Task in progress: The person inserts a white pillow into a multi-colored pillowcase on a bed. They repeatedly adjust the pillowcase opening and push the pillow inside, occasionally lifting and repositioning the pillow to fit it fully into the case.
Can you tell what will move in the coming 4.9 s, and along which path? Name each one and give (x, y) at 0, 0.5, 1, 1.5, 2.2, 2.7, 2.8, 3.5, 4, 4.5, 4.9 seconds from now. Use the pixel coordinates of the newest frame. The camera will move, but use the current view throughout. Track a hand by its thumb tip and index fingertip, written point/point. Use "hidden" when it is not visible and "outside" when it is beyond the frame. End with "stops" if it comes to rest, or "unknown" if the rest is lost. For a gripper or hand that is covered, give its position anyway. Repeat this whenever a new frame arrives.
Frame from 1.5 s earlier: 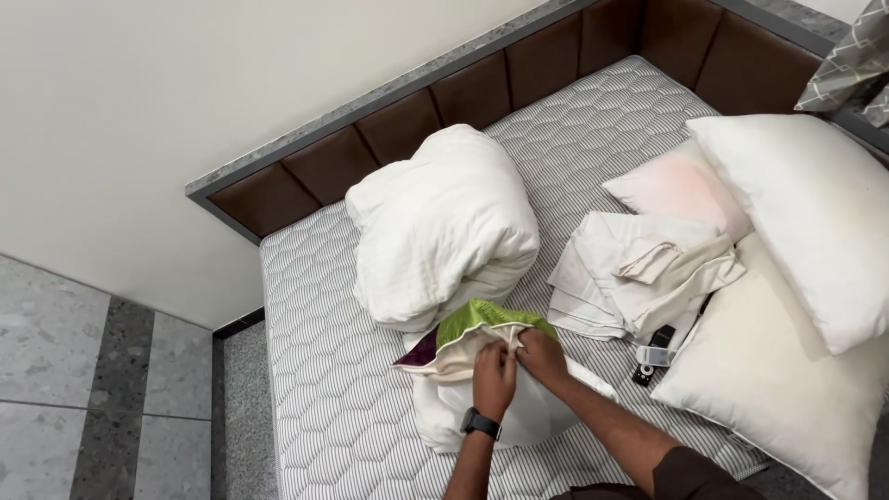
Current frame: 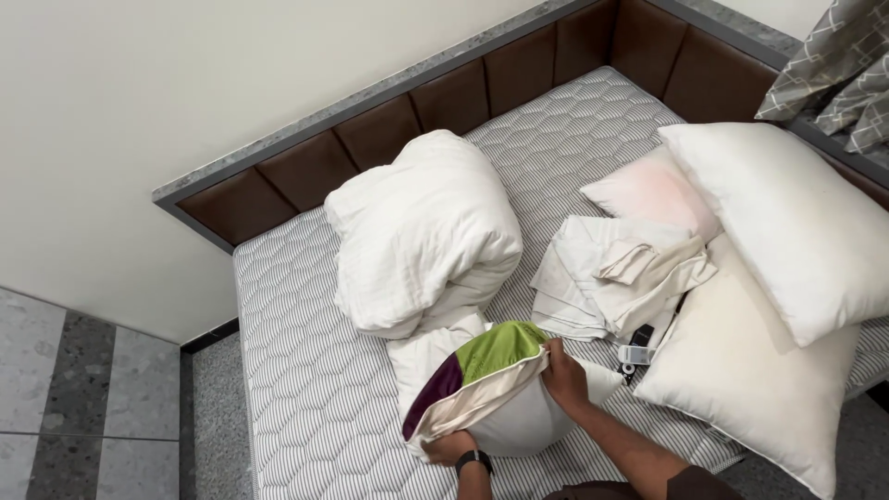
small white pillow: (511, 410) (464, 384) (455, 405) (459, 387) (464, 382) (462, 364) (454, 366) (485, 384) (473, 401) stops
green, purple and cream pillowcase: (476, 375) (435, 342) (430, 371) (439, 348) (450, 336) (438, 292) (430, 293) (465, 344) (465, 359) stops
left hand: (447, 415)/(433, 425) (382, 389)/(383, 382) (395, 422)/(392, 421) (396, 398)/(376, 393) (398, 392)/(391, 393) (431, 349)/(416, 335) (426, 350)/(415, 340) (464, 408)/(466, 403) (399, 401)/(404, 390) (416, 387)/(414, 383) (405, 400)/(406, 402)
right hand: (541, 357)/(548, 346) (513, 326)/(512, 320) (492, 355)/(494, 348) (504, 321)/(508, 289) (521, 327)/(519, 318) (487, 354)/(485, 322) (485, 355)/(483, 325) (517, 320)/(508, 322) (512, 339)/(514, 344) (502, 357)/(507, 342) (512, 345)/(522, 333)

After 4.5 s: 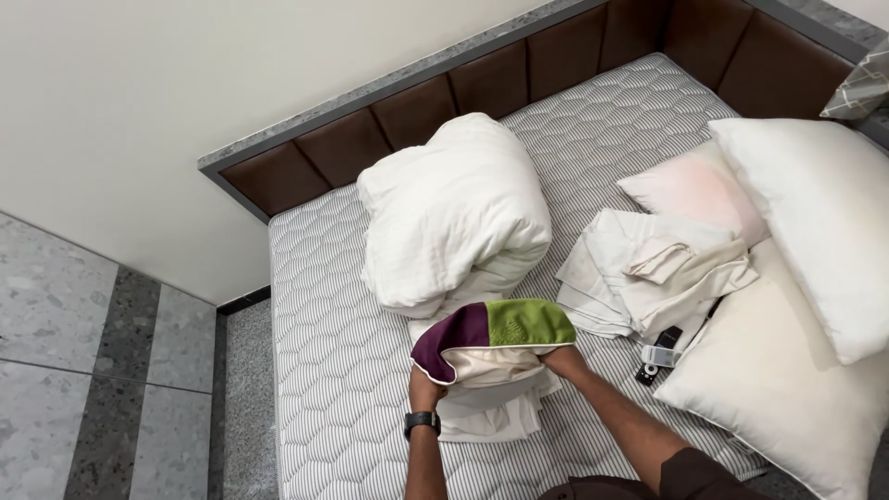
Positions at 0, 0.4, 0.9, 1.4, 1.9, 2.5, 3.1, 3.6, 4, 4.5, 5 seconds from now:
small white pillow: (493, 383) (493, 379) (498, 395) (506, 399) (503, 393) (458, 384) (471, 377) (529, 360) (533, 373) (541, 366) (538, 366)
green, purple and cream pillowcase: (489, 340) (487, 343) (478, 360) (501, 364) (486, 357) (492, 320) (497, 325) (534, 311) (549, 319) (574, 310) (574, 307)
left hand: (440, 363)/(437, 360) (427, 375)/(428, 378) (446, 404)/(440, 394) (443, 387)/(439, 375) (427, 385)/(434, 378) (458, 347)/(440, 333) (508, 347)/(503, 336) (491, 354)/(478, 352) (522, 346)/(523, 336) (547, 314)/(549, 298) (545, 304)/(549, 297)
right hand: (528, 342)/(534, 327) (538, 331)/(549, 319) (540, 333)/(532, 331) (560, 352)/(553, 355) (545, 328)/(541, 328) (521, 390)/(521, 376) (530, 346)/(528, 313) (570, 333)/(566, 303) (579, 362)/(563, 315) (571, 351)/(545, 319) (567, 350)/(550, 326)

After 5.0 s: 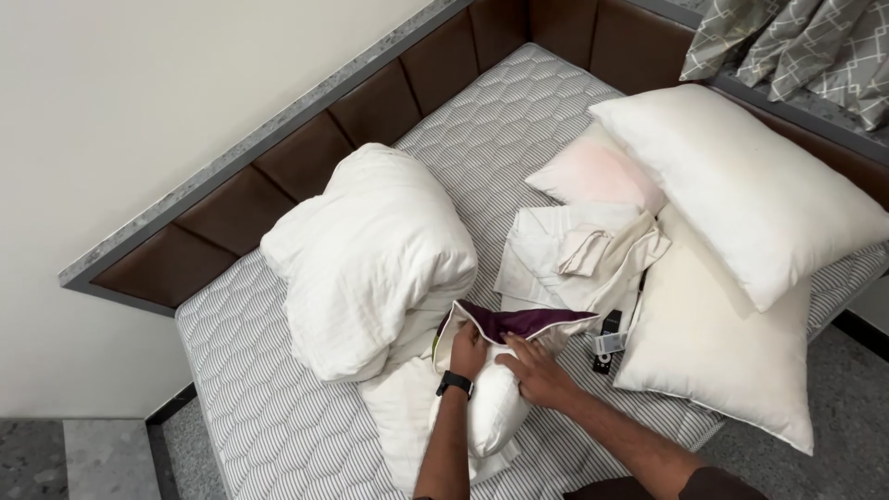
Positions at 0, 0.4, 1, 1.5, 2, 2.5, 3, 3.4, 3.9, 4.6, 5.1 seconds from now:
small white pillow: (497, 399) (496, 406) (490, 401) (486, 397) (456, 414) (472, 439) (474, 434) (476, 428) (472, 430) (462, 428) (473, 436)
green, purple and cream pillowcase: (514, 328) (507, 321) (504, 318) (497, 318) (445, 325) (415, 375) (433, 371) (444, 364) (434, 356) (452, 352) (449, 359)
left hand: (487, 332)/(489, 323) (475, 325)/(473, 329) (465, 340)/(427, 310) (434, 344)/(432, 350) (384, 353)/(379, 356) (421, 391)/(413, 390) (446, 386)/(433, 368) (450, 375)/(427, 366) (434, 375)/(433, 369) (453, 369)/(448, 361) (463, 364)/(466, 375)
right hand: (519, 374)/(496, 356) (517, 378)/(499, 340) (522, 373)/(501, 345) (533, 384)/(515, 352) (507, 356)/(496, 335) (489, 389)/(478, 374) (485, 390)/(479, 373) (484, 400)/(478, 383) (482, 400)/(477, 381) (478, 425)/(447, 364) (477, 408)/(464, 377)

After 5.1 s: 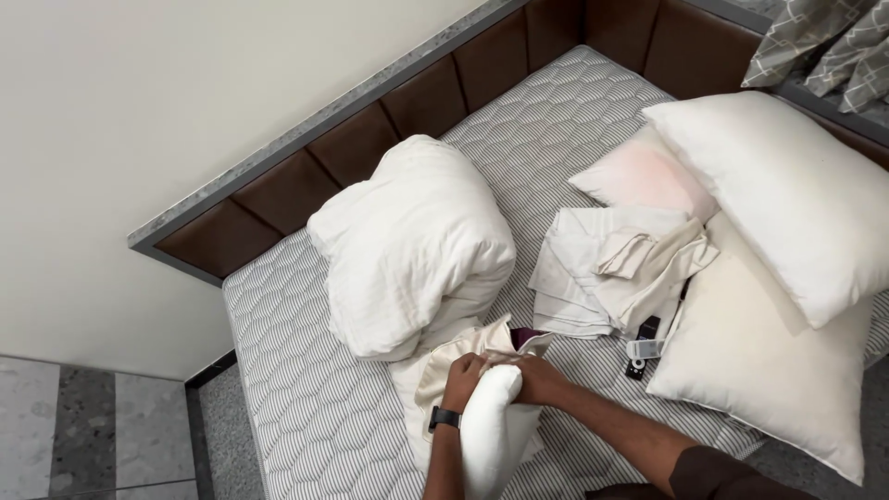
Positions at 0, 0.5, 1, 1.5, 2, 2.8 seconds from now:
small white pillow: (492, 428) (467, 437) (489, 430) (482, 431) (501, 421) (495, 420)
left hand: (486, 356)/(488, 368) (498, 381)/(486, 373) (486, 385)/(486, 366) (485, 384)/(485, 370) (517, 400)/(502, 369) (495, 383)/(493, 372)
right hand: (498, 401)/(486, 369) (500, 394)/(502, 372) (492, 386)/(492, 341) (498, 390)/(488, 371) (524, 350)/(524, 351) (524, 385)/(504, 357)

